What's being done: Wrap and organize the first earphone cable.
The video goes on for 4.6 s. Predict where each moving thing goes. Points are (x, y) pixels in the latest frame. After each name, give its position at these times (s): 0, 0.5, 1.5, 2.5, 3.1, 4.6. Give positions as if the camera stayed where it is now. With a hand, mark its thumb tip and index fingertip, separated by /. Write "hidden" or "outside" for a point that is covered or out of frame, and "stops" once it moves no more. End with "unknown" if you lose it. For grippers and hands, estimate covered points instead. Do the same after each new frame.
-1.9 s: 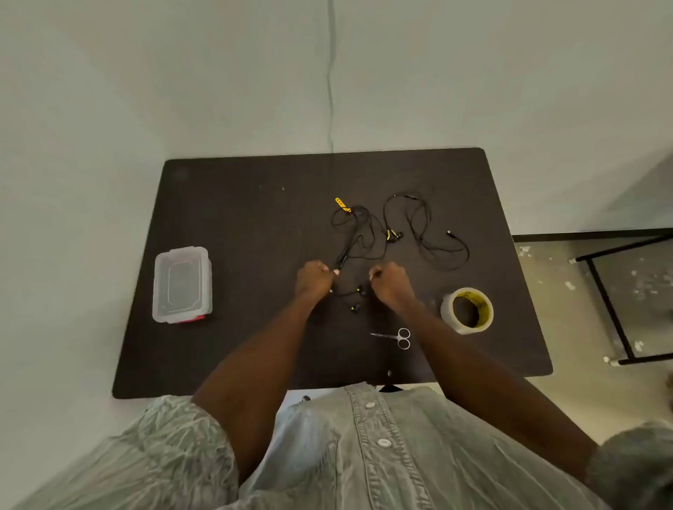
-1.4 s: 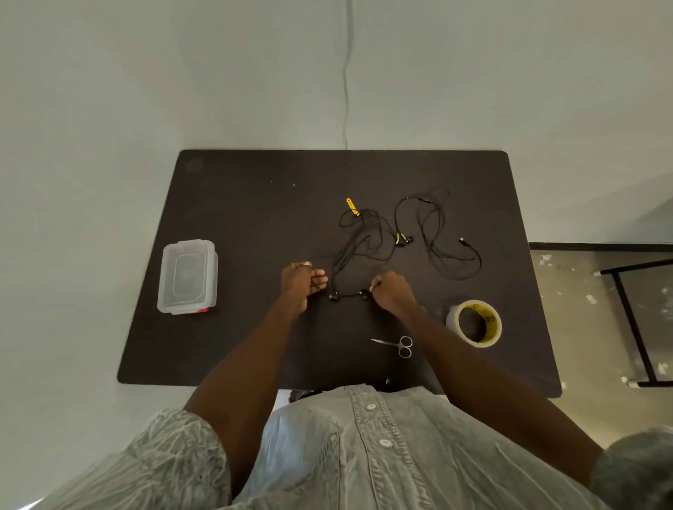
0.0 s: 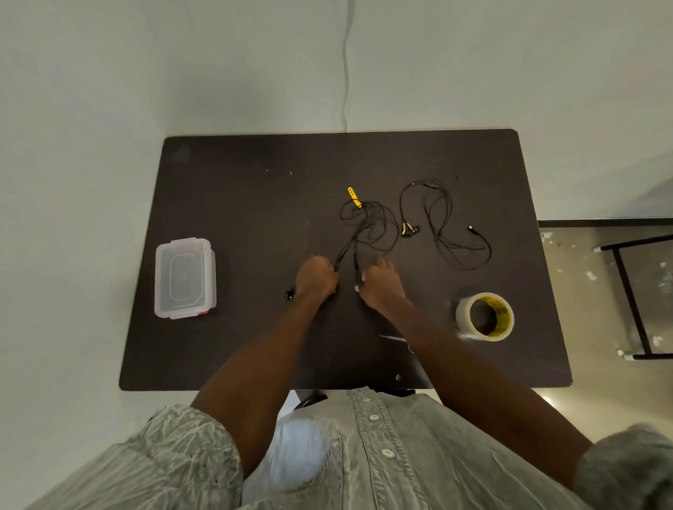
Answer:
black wired earphones with yellow strap: (365, 231) (363, 233) (301, 231) (299, 273) (260, 221) (337, 239)
left hand: (335, 276)/(329, 279) (313, 267)/(322, 267) (301, 178)/(312, 169) (282, 182)/(288, 194) (249, 165)/(265, 196) (266, 155)/(278, 157)
right hand: (359, 286)/(367, 276) (390, 277)/(388, 280) (332, 212)/(349, 181) (272, 121)/(271, 138) (266, 201)/(262, 193) (299, 157)/(294, 163)

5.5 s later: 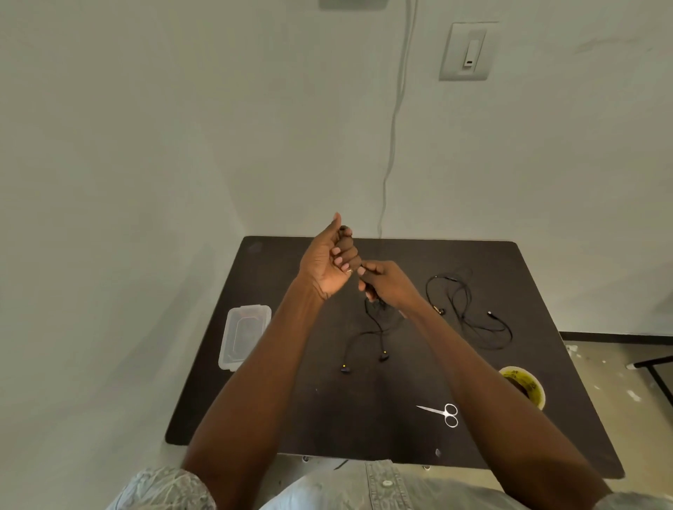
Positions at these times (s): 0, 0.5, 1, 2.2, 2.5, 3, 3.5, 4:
black wired earphones with yellow strap: (370, 299) (373, 306) (384, 316) (376, 321) (381, 300) (379, 286) (393, 297) (392, 290)
left hand: (341, 217)/(350, 236) (346, 231)/(355, 230) (359, 264)/(373, 268) (327, 230)/(329, 216) (342, 243)/(338, 226) (341, 237)/(342, 264) (341, 250)/(353, 258) (342, 261)/(352, 259)
right hand: (360, 269)/(352, 278) (359, 287)/(359, 295) (379, 244)/(375, 248) (350, 293)/(351, 302) (353, 265)/(353, 273) (360, 251)/(356, 260) (357, 263)/(356, 274) (399, 292)/(397, 304)

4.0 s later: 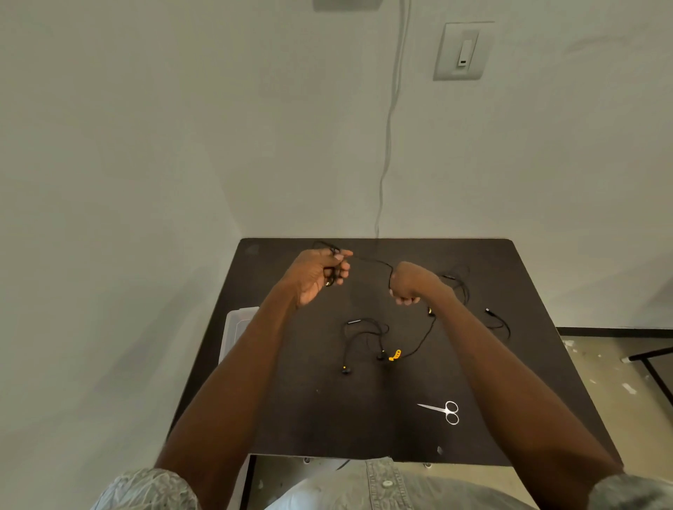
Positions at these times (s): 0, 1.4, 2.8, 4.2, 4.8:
black wired earphones with yellow strap: (391, 289) (372, 320) (385, 330) (376, 328) (372, 323)
left hand: (341, 261)/(351, 259) (357, 248)/(362, 255) (352, 239)/(357, 232) (323, 240)/(330, 230) (333, 246)/(346, 246)
right hand: (398, 291)/(396, 303) (356, 262)/(352, 256) (354, 280)/(355, 294) (355, 267)/(355, 281) (350, 267)/(346, 275)

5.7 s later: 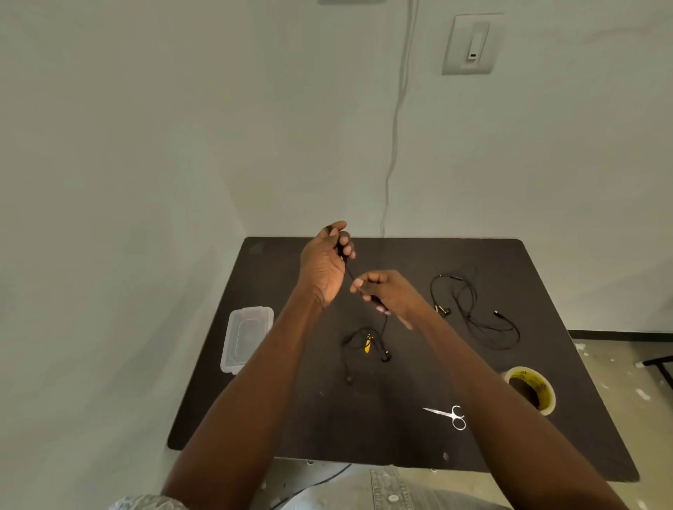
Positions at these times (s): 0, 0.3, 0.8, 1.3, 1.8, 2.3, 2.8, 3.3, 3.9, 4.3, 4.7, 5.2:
black wired earphones with yellow strap: (370, 303) (385, 314) (401, 279) (380, 297) (389, 295) (414, 286) (364, 270) (354, 264) (373, 263) (362, 252) (353, 263) (370, 270)
left hand: (338, 236)/(345, 228) (344, 243)/(356, 240) (374, 250)/(384, 270) (344, 233)/(350, 223) (350, 248)/(357, 245) (371, 261)/(379, 277) (340, 223)/(347, 212) (337, 231)/(344, 233) (376, 258)/(382, 267) (354, 230)/(362, 221) (345, 228)/(357, 234) (367, 241)/(387, 274)
right hand: (356, 280)/(352, 292) (365, 264)/(362, 278) (388, 233)/(386, 241) (363, 277)/(366, 294) (369, 275)/(365, 277) (393, 236)/(390, 240) (370, 271)/(366, 287) (366, 261)/(368, 278) (389, 236)/(383, 246) (370, 276)/(369, 289) (372, 282)/(368, 287) (393, 246)/(385, 252)

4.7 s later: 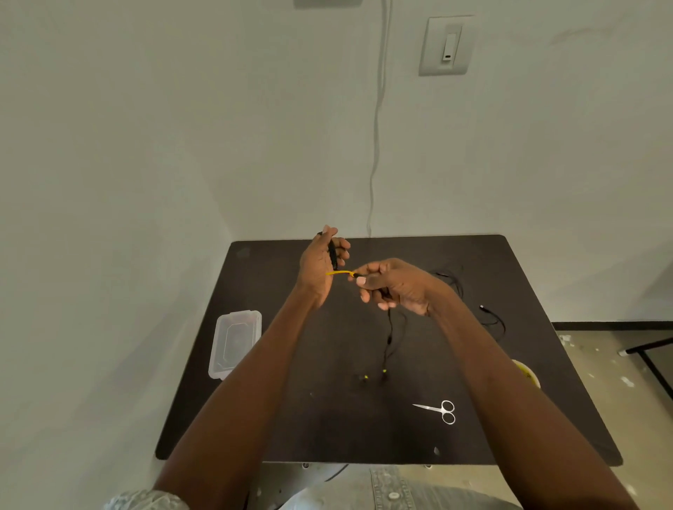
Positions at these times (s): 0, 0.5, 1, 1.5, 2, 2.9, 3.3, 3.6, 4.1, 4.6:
black wired earphones with yellow strap: (336, 263) (354, 269) (355, 261) (316, 263) (339, 276) (312, 268) (322, 294) (320, 318) (318, 317) (325, 316)
left hand: (328, 228)/(340, 234) (350, 241)/(371, 272) (352, 239)/(366, 240) (312, 229)/(325, 238) (333, 252)/(354, 285) (297, 239)/(323, 249) (326, 310)/(336, 302) (324, 327)/(331, 327) (317, 316)/(325, 321) (328, 282)/(342, 314)
right hand: (356, 281)/(352, 286) (376, 244)/(368, 251) (360, 265)/(358, 281) (353, 298)/(353, 306) (369, 228)/(363, 237) (333, 300)/(328, 304) (336, 291)/(331, 290) (333, 313)/(328, 311) (341, 317)/(331, 310) (360, 321)/(356, 311)

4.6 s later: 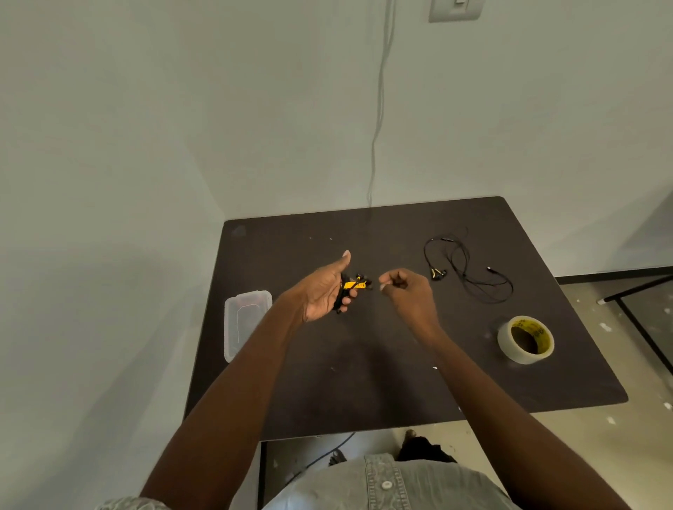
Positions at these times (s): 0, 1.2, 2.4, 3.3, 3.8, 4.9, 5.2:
black wired earphones with yellow strap: (349, 288) (381, 231) (384, 171) (376, 165) (372, 181) (357, 189) (357, 186)
left hand: (351, 253)/(366, 285) (376, 213)/(388, 223) (390, 143)/(382, 172) (386, 148)/(381, 168) (386, 176)/(372, 172) (356, 186)/(368, 184) (360, 165)/(368, 170)
right hand: (385, 290)/(381, 281) (394, 236)/(388, 236) (388, 173)/(378, 161) (381, 152)/(377, 166) (378, 166)/(376, 179) (394, 177)/(380, 184) (393, 171)/(381, 179)

